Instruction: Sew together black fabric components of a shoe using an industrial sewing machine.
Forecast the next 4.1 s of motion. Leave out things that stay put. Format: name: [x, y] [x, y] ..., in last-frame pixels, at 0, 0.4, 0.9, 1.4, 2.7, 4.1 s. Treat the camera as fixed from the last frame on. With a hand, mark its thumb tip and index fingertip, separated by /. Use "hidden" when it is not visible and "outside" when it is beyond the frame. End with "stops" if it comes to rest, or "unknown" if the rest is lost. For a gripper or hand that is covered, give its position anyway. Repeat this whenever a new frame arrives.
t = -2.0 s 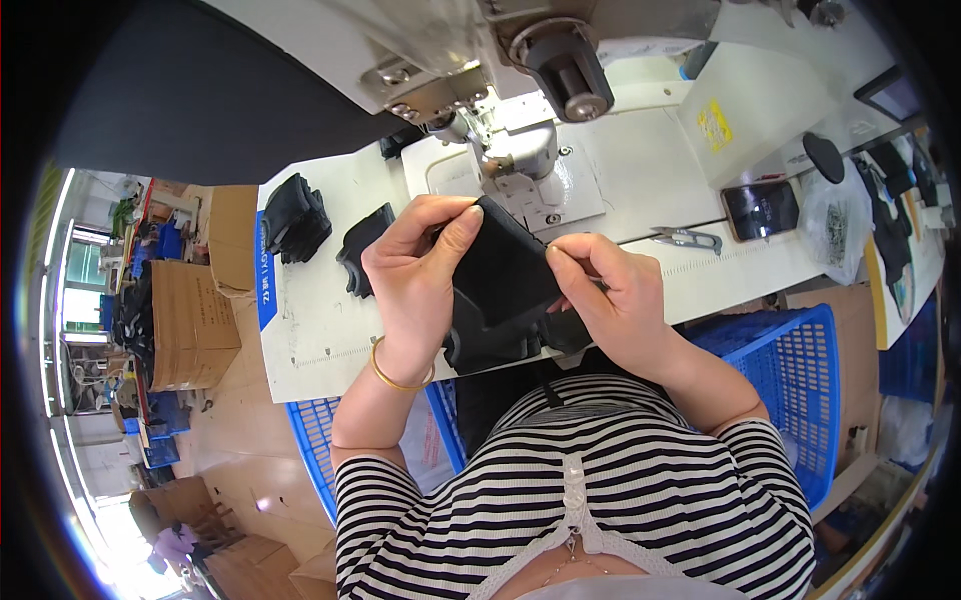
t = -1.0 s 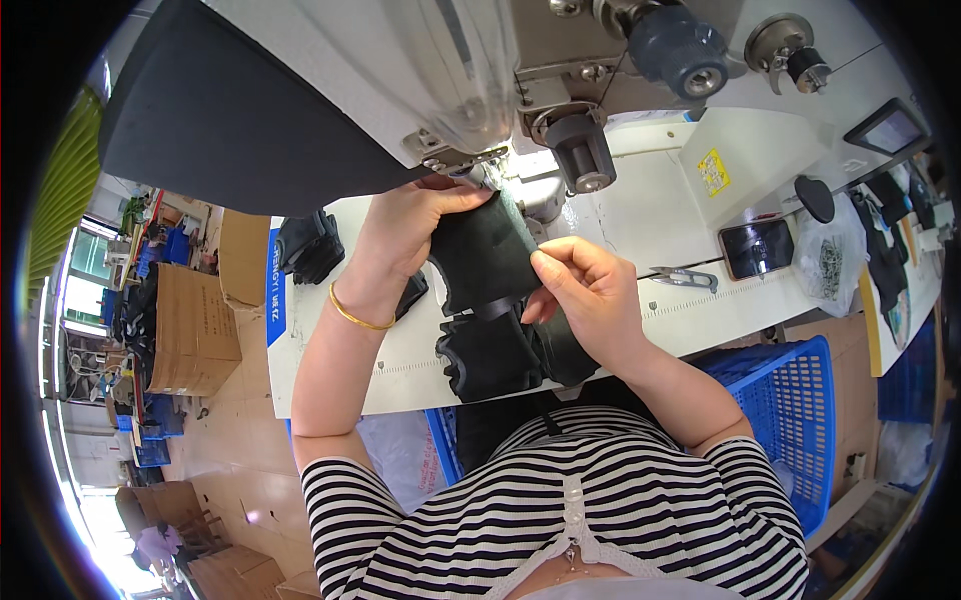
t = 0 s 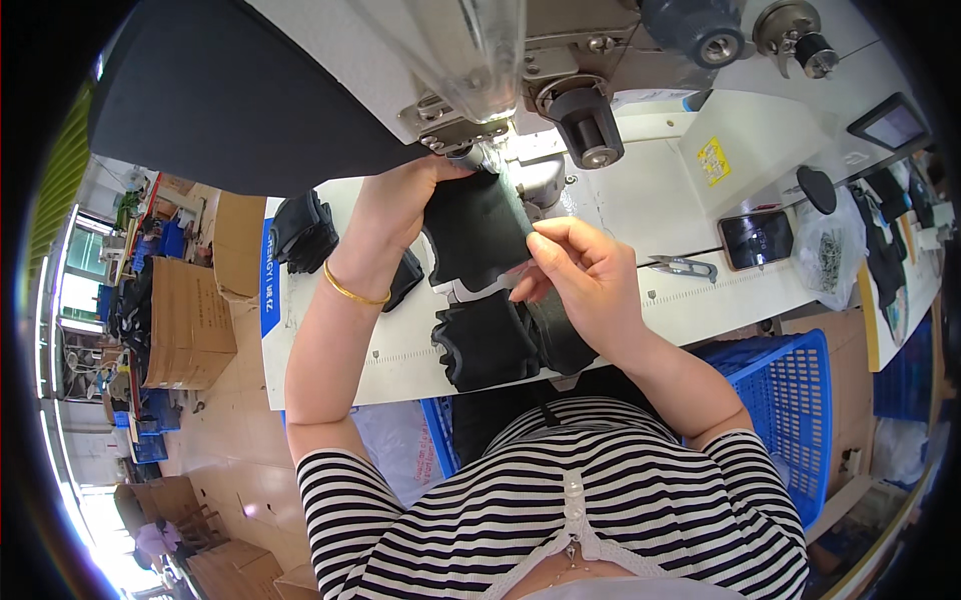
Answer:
black fabric shoe piece pair: [478, 229] [468, 217] [475, 211] [471, 193] [467, 187] [441, 167]
left hand: [466, 163]/[469, 134] [452, 145]/[456, 121] [491, 212]/[468, 182] [492, 233]/[501, 217] [484, 226]/[499, 210] [473, 187]/[478, 174]
right hand: [536, 240]/[522, 244] [526, 225]/[513, 223] [521, 213]/[507, 216] [533, 219]/[516, 223] [519, 209]/[511, 225] [501, 252]/[491, 264]

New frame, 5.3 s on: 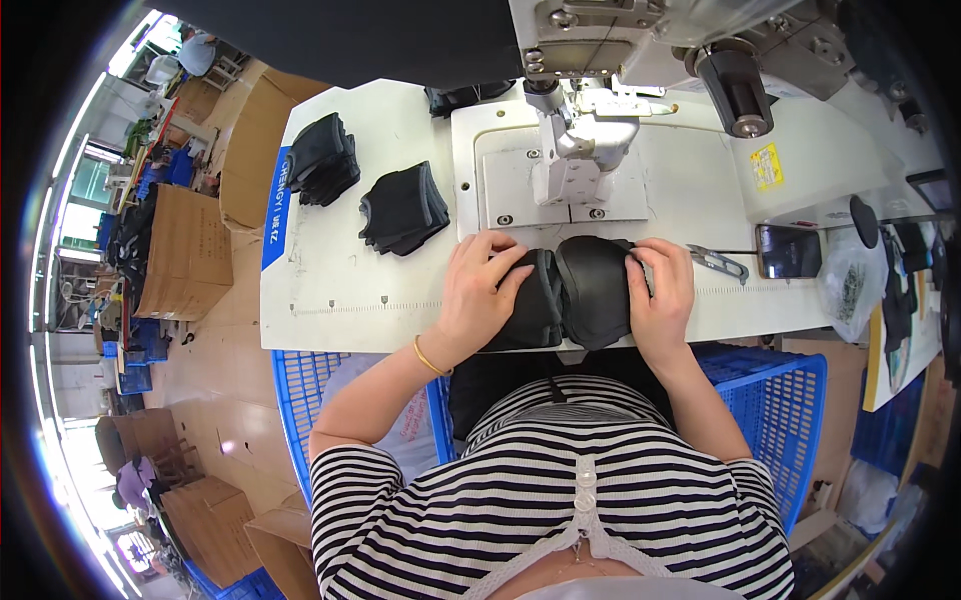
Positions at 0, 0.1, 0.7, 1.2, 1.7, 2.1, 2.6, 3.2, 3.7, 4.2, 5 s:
black notched fabric piece: [522, 300] [524, 302] [555, 281] [563, 270] [555, 243] [541, 209] [543, 188] [534, 188] [528, 184] [531, 159] [540, 155]
black rounded fabric piece: [595, 288] [598, 285] [606, 293] [605, 276] [588, 239] [576, 201] hidden hidden hidden hidden hidden
left hand: [524, 271]/[521, 253] [523, 267]/[524, 255] [572, 259]/[562, 245] [580, 247]/[577, 226] [548, 196]/[544, 184] [545, 152]/[545, 143] [542, 124]/[544, 117] [530, 120]/[530, 111] [526, 119]/[527, 106] [511, 90]/[516, 64] [554, 184]/[549, 134]
right hand: [630, 260]/[640, 249] [636, 256]/[642, 247] [609, 258]/[604, 243] [608, 252]/[608, 242] [610, 258]/[608, 248] [602, 221]/[593, 218] [602, 190]/[585, 192] [589, 190]/[574, 185] [596, 215]/[578, 209] [584, 180]/[568, 174] [586, 172]/[568, 165]

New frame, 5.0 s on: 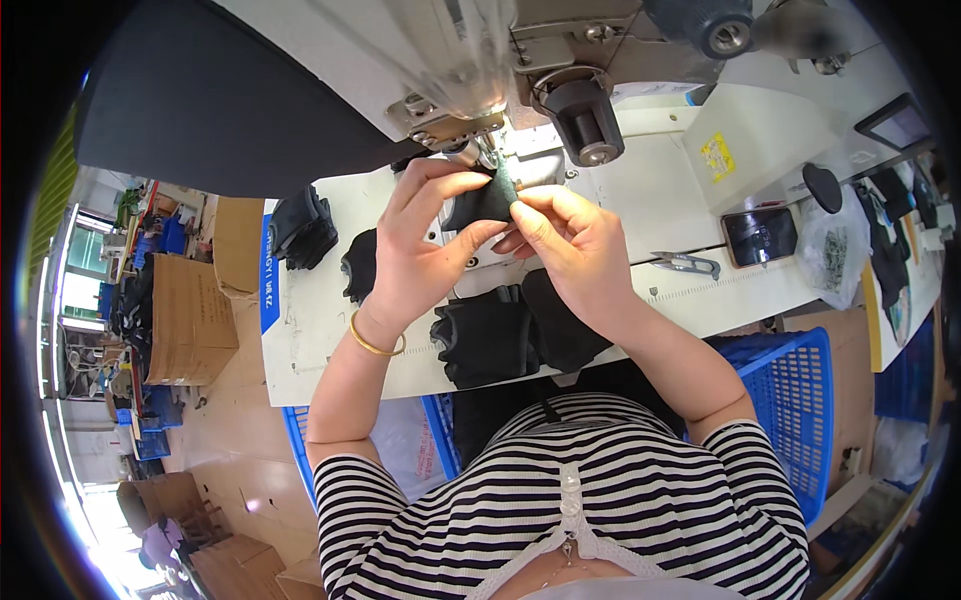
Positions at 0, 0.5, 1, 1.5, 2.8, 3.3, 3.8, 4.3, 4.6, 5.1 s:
black notched fabric piece: [478, 202] [475, 190] [479, 184] [483, 178] [458, 155] [458, 184] [368, 268] stops
black rounded fabric piece: [565, 324] [565, 324] [565, 324] [565, 324] [565, 324] [565, 324] [565, 324] [529, 326] [548, 286] [561, 287]
left hand: [498, 225]/[482, 181] [488, 226]/[503, 208] [488, 234]/[503, 211] [481, 222]/[498, 204] [466, 178]/[477, 160] [464, 182]/[455, 156] [362, 283]/[369, 248] [497, 303]/[496, 290] [477, 299]/[479, 287] [504, 314]/[504, 295]
right hand: [522, 209]/[508, 205] [526, 217]/[515, 223] [523, 215]/[517, 229] [520, 210]/[512, 229] [494, 246]/[483, 258] [564, 275]/[577, 251] [583, 296]/[600, 261] [591, 285]/[589, 266] [612, 256]/[615, 244] [618, 250]/[621, 239]

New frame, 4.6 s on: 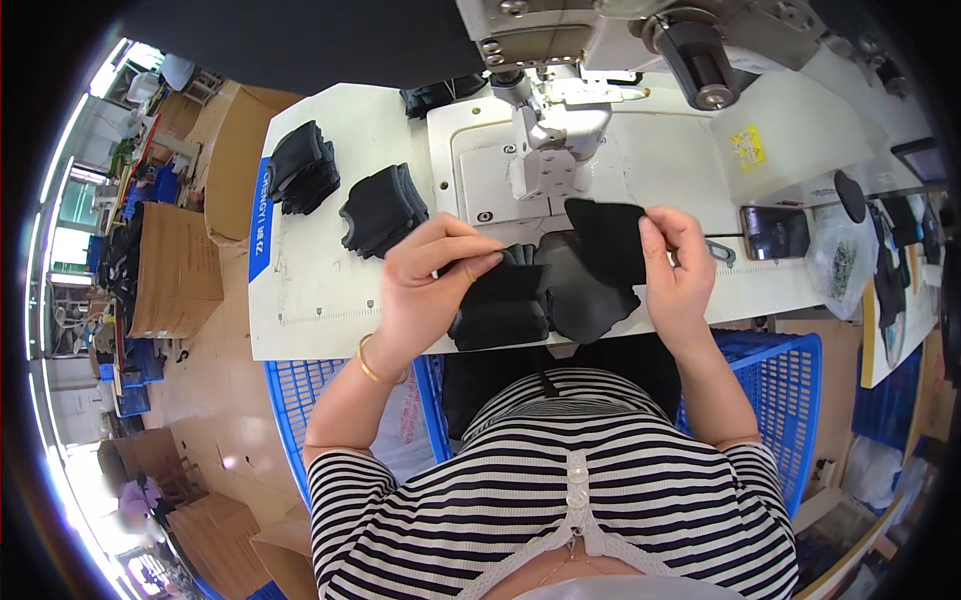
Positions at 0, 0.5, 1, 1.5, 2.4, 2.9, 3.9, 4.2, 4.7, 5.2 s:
black notched fabric piece: [497, 300] [506, 301] [533, 290] [553, 269] [552, 237] [547, 227] [522, 181] [520, 181] [516, 180] [509, 160]
black rounded fabric piece: [608, 240] [615, 243] [598, 281] [616, 275] [599, 235] [592, 220] hidden hidden hidden hidden
left hand: [491, 256]/[496, 243] [513, 277]/[515, 256] [535, 256]/[533, 241] [555, 243]/[541, 234] [527, 206]/[524, 196] [518, 181]/[513, 172] [511, 120]/[511, 113] [506, 122]/[505, 113] [508, 119]/[505, 108] [488, 99]/[497, 73]
right hand: [638, 226]/[642, 215] [645, 221]/[649, 210] [602, 233]/[600, 217] [588, 245]/[583, 231] [593, 252]/[592, 235] [590, 241]/[585, 230] [578, 186]/[559, 191] [571, 188]/[551, 188] [569, 202]/[549, 199] [558, 173]/[540, 169]

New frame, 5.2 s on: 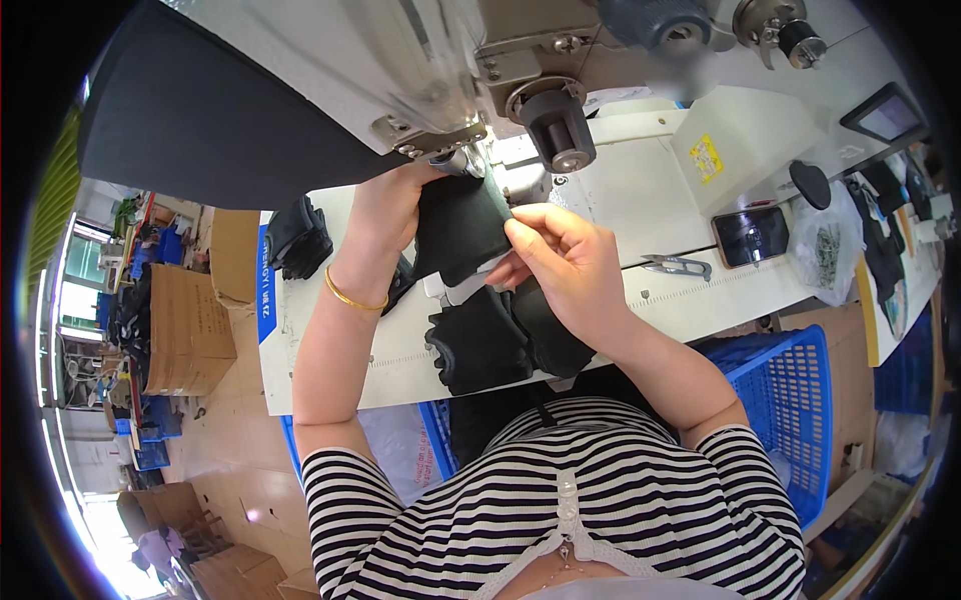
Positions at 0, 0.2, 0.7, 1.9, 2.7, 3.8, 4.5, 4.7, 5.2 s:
black notched fabric piece: [461, 226] [456, 215] [463, 218] [468, 198] stops
left hand: [446, 165]/[451, 139] [436, 152]/[440, 128] [484, 236]/[465, 197] [481, 248]/[494, 222] [472, 242]/[493, 224] [473, 242]/[494, 223] [486, 253]/[494, 226] [483, 253]/[496, 232] [477, 257]/[487, 221]

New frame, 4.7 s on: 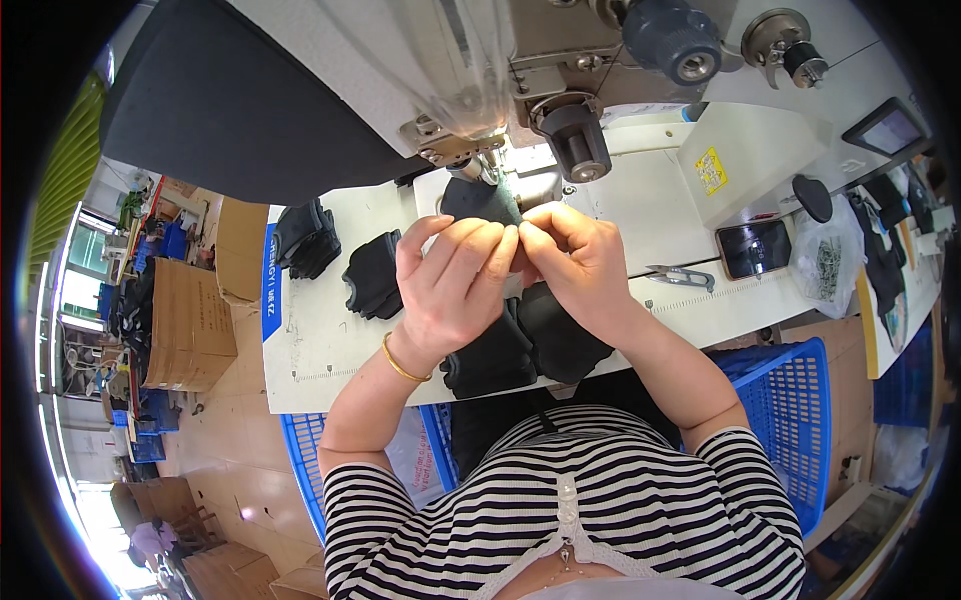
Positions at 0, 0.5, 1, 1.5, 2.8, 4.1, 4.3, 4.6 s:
black notched fabric piece: [479, 199] [479, 200] [476, 190] [456, 174] [434, 188] [377, 273] stops
black notched fabric piece: [490, 355] [490, 355] [490, 355] [490, 355] [490, 355] [501, 335] [506, 322] [511, 314]
black rounded fabric piece: [565, 333] [565, 333] [565, 333] [565, 333] [565, 333] [550, 329] [549, 327] [545, 317]
left hand: [495, 258]/[509, 237] [488, 261]/[500, 226] [475, 225]/[491, 208] [471, 196]/[477, 182] [410, 223]/[412, 193] [509, 300]/[505, 288] [515, 294]/[508, 282] [517, 287]/[511, 271]
right hand: [525, 231]/[519, 241] [521, 231]/[515, 244] [516, 216]/[507, 228] [520, 230]/[511, 241] [577, 317]/[599, 275] [552, 292]/[545, 277] stops

